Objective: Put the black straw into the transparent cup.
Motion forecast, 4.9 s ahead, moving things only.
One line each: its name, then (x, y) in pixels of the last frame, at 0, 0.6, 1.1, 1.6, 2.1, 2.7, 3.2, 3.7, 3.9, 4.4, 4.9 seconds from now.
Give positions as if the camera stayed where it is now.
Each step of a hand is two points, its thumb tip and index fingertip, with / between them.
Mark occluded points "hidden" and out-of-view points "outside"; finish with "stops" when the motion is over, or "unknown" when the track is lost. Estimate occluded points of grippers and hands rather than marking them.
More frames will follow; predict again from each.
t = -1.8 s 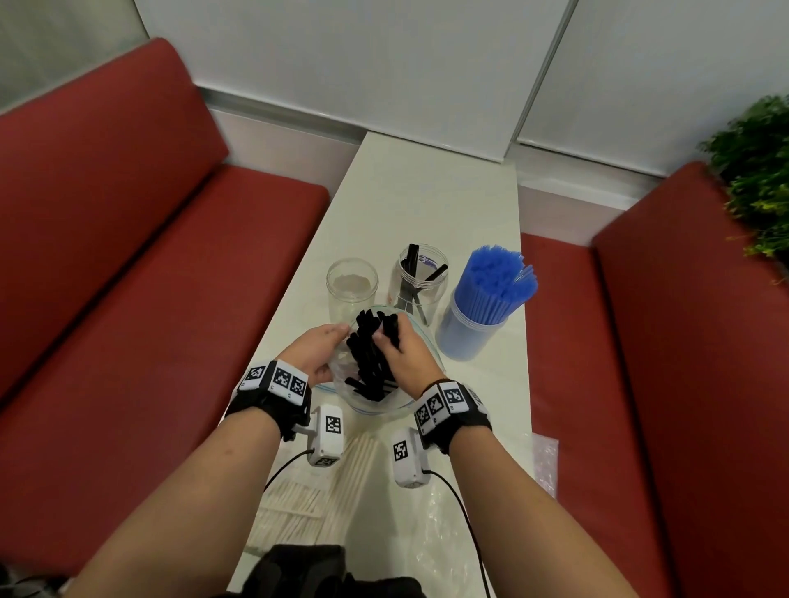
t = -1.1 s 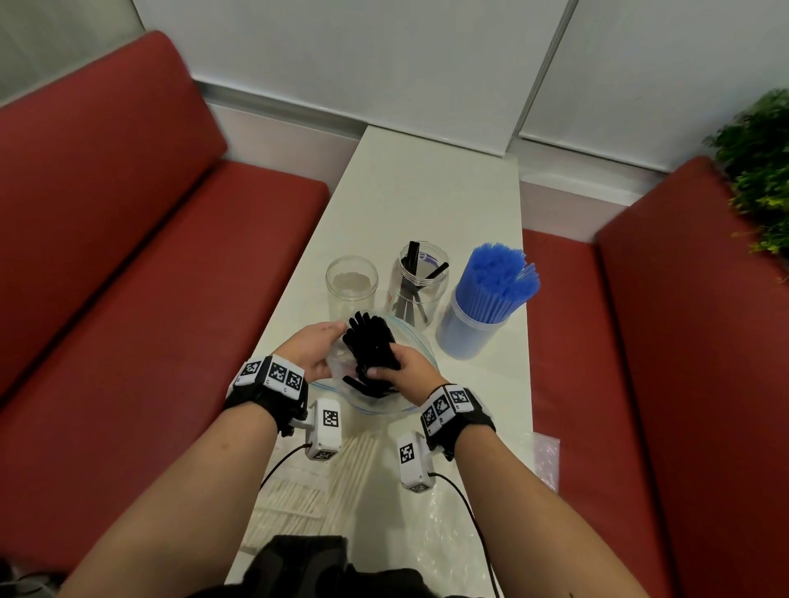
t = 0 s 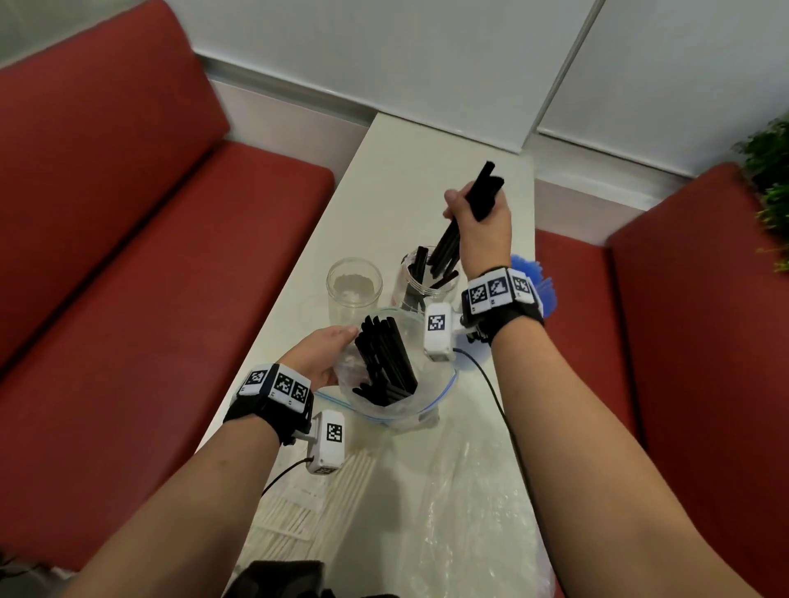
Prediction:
clear zip bag with blue seal: (394, 370) (387, 370) (383, 375) (387, 388) (387, 389) (398, 381) (392, 378) (393, 378) (392, 378) (388, 376) (399, 370)
bunch of black straws: (465, 222) (412, 264) hidden hidden hidden hidden hidden hidden hidden hidden hidden
bunch of black straws: hidden hidden hidden (389, 368) (401, 342) (495, 191) (471, 225) hidden hidden hidden hidden
left hand: (356, 329)/(370, 339) (358, 323)/(370, 333) (358, 332)/(371, 337) (357, 340)/(371, 355) (361, 341)/(375, 355) (363, 335)/(374, 353) (358, 332)/(369, 349) (358, 329)/(369, 347) (358, 328)/(368, 346) (358, 329)/(368, 344) (362, 328)/(377, 340)
right hand: (449, 195)/(459, 201) (407, 259)/(418, 235) (402, 335)/(393, 341) (383, 389)/(387, 374) (391, 355)/(392, 335) (480, 181)/(492, 164) (467, 208)/(475, 195) (456, 215)/(465, 193) (423, 218)/(435, 198) (410, 250)/(425, 224) (376, 399)/(383, 354)

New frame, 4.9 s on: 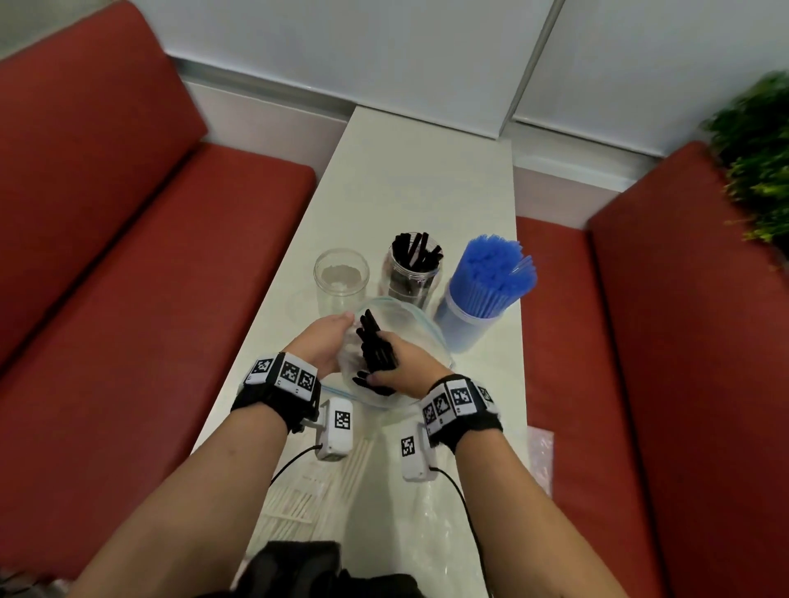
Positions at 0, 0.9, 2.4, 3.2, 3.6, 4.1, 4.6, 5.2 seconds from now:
clear zip bag with blue seal: (390, 353) (386, 368) (388, 355) (386, 352) (387, 353) (380, 352) (382, 353) (378, 359)
bunch of black straws: (376, 350) (371, 366) (452, 194) (441, 219) (403, 244) hidden hidden hidden
right hand: (369, 381)/(373, 338) (385, 393)/(372, 356) (435, 175)/(446, 165) (428, 219)/(439, 205) (404, 232)/(402, 216) (386, 254)/(408, 225) (393, 239)/(422, 216) (379, 337)/(376, 333)

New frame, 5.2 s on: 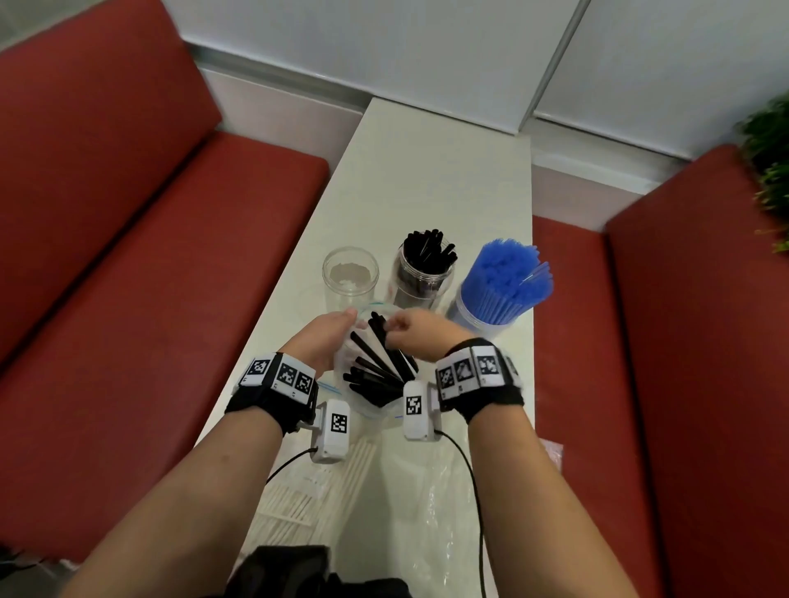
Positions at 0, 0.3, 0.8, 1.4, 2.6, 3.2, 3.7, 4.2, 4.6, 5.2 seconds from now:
clear zip bag with blue seal: (385, 364) (391, 359) (384, 362) (401, 363) (393, 361) (395, 361) (386, 374) (387, 368) (392, 364) (389, 361)
bunch of black straws: hidden (384, 344) (395, 341) (485, 186) hidden hidden hidden hidden hidden hidden
bunch of black straws: hidden hidden hidden hidden hidden hidden hidden (376, 394) (380, 382) (401, 355)
left hand: (353, 310)/(369, 327) (365, 311)/(379, 328) (354, 310)/(364, 332) (360, 314)/(368, 337) (358, 311)/(367, 334) (361, 309)/(369, 334) (357, 317)/(367, 343) (348, 320)/(362, 345) (355, 319)/(366, 338) (350, 316)/(363, 334)
right hand: (386, 342)/(383, 337) (376, 374)/(390, 333) (387, 348)/(385, 355) (474, 177)/(489, 164) (407, 245)/(425, 220) (405, 253)/(430, 223) (385, 343)/(368, 346) (389, 414)/(381, 385) (372, 403)/(381, 378) (388, 357)/(390, 335)

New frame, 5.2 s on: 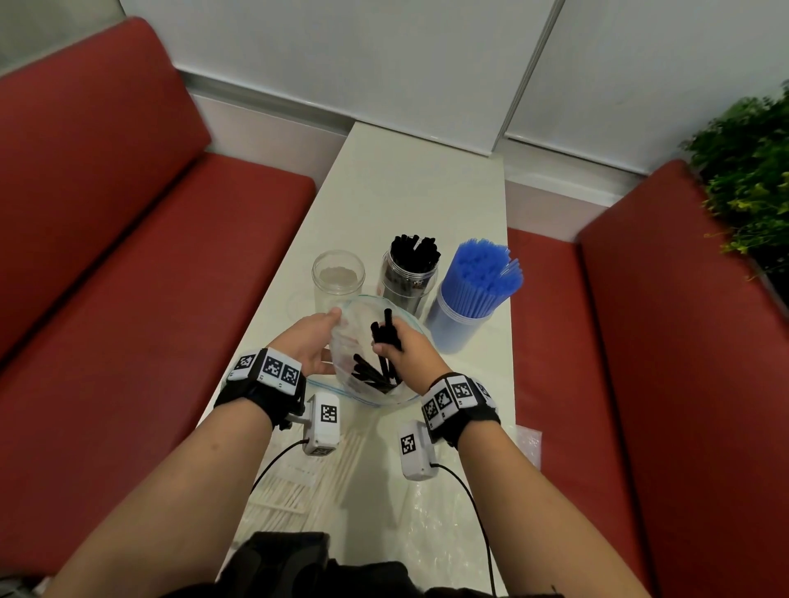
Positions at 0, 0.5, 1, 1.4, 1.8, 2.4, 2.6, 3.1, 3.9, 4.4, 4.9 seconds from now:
clear zip bag with blue seal: (376, 350) (378, 354) (384, 346) (386, 339) (390, 340) (390, 340) (390, 342) (386, 342) (372, 337) (369, 350) (368, 363)
bunch of black straws: (387, 343) (393, 346) (420, 257) (454, 186) (439, 209) (420, 219) (416, 216) hidden hidden hidden hidden
bunch of black straws: hidden hidden (380, 364) (380, 364) (380, 364) (380, 364) (380, 364) (380, 364) (361, 364) (367, 355) (402, 294)
left hand: (339, 309)/(351, 325) (345, 309)/(357, 324) (344, 309)/(354, 323) (342, 302)/(351, 317) (347, 306)/(356, 318) (348, 306)/(357, 319) (348, 305)/(357, 318) (346, 305)/(355, 317) (339, 296)/(350, 313) (341, 303)/(347, 320) (334, 322)/(338, 335)
right hand: (375, 345)/(377, 326) (373, 353)/(378, 350) (404, 234)/(405, 242) (438, 179)/(447, 176) (415, 208)/(422, 204) (411, 203)/(423, 181) (423, 181)/(412, 162) (389, 220)/(408, 190) (376, 381)/(372, 360) (367, 372)/(368, 371) (387, 290)/(386, 288)

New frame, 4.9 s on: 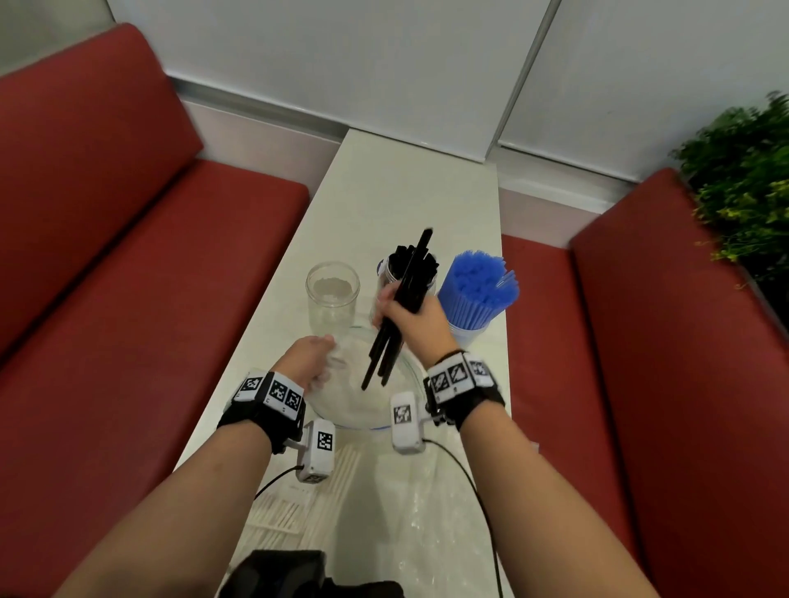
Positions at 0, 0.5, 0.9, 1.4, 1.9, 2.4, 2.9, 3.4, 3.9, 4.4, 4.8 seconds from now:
clear zip bag with blue seal: (364, 377) (370, 370) (369, 363) (367, 363) (369, 366) (369, 367) (368, 363) (369, 364) (373, 363) (393, 334) (393, 334)
bunch of black straws: (398, 308) (449, 217) (459, 204) (468, 202) (462, 204) (441, 220) (466, 194) (476, 183) (462, 219) (469, 218) (469, 210)
left hand: (329, 336)/(333, 349) (335, 328)/(340, 343) (334, 326)/(339, 340) (332, 328)/(338, 343) (334, 329)/(340, 344) (334, 330)/(341, 345) (335, 328)/(341, 343) (336, 329)/(343, 345) (340, 329)/(346, 345) (377, 276)/(383, 269) (436, 288)/(420, 243)
right hand: (383, 305)/(382, 303) (430, 213)/(438, 204) (442, 195)/(452, 188) (449, 193)/(463, 188) (431, 209)/(440, 203) (414, 232)/(419, 226) (439, 191)/(446, 188) (447, 175)/(453, 180) (439, 213)/(449, 212) stops

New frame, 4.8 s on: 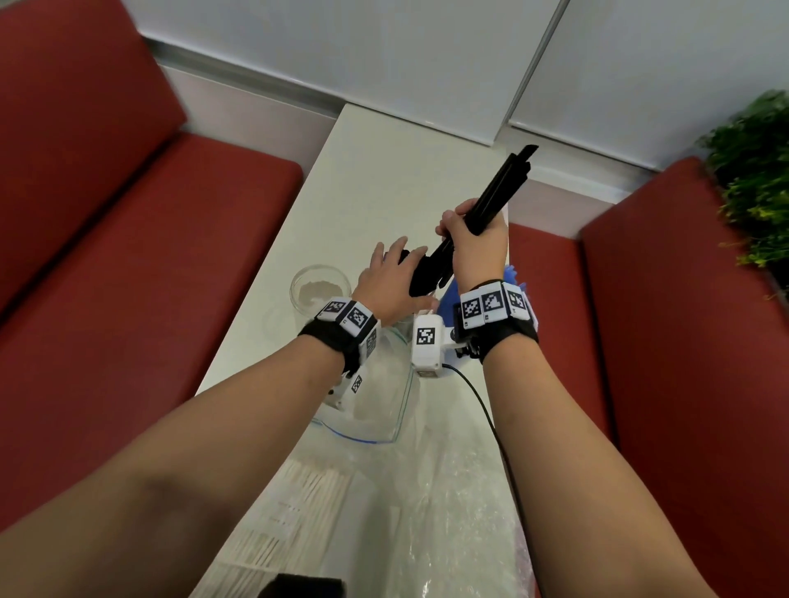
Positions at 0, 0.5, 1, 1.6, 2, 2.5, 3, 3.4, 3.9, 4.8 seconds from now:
clear zip bag with blue seal: (374, 395) (374, 395) (374, 395) (374, 395) (374, 395) (374, 395) (377, 415) (368, 428) (435, 523) outside
bunch of black straws: (478, 217) (467, 217) (485, 222) (462, 227) hidden hidden hidden hidden hidden hidden
left hand: (436, 302)/(419, 248) (414, 276)/(418, 258) (409, 270)/(417, 257) (410, 272)/(419, 262) (407, 271)/(414, 252) (339, 317)/(337, 330) (356, 351)/(345, 372) (343, 381)/(321, 371) (416, 341)/(401, 345) (336, 219)/(338, 267)
right hand: (449, 221)/(459, 216) (438, 223)/(446, 217) (455, 228)/(465, 227) (432, 233)/(444, 233) (433, 224)/(437, 188) (378, 303)/(408, 263) (404, 295)/(414, 258) (415, 414)/(416, 412) (420, 376)/(436, 358) (625, 342)/(596, 363)

